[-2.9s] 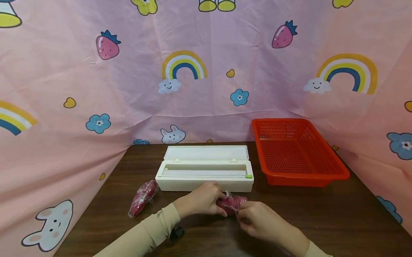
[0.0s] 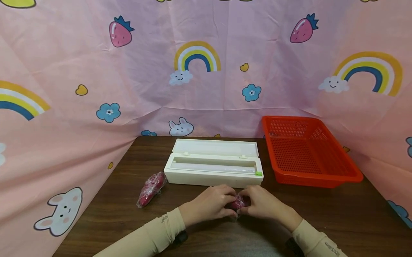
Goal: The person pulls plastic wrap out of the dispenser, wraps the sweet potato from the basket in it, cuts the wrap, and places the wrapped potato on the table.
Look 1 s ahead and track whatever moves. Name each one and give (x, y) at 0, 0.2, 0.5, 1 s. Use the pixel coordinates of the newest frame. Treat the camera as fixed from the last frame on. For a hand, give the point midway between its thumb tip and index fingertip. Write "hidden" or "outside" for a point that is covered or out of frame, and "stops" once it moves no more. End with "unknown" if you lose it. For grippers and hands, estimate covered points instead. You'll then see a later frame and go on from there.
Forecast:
purple sweet potato in plastic wrap: (238, 204) (237, 203) (237, 205) (211, 205)
left hand: (230, 208) (232, 207) (227, 205) (200, 210)
right hand: (231, 206) (232, 206) (227, 207) (216, 204)

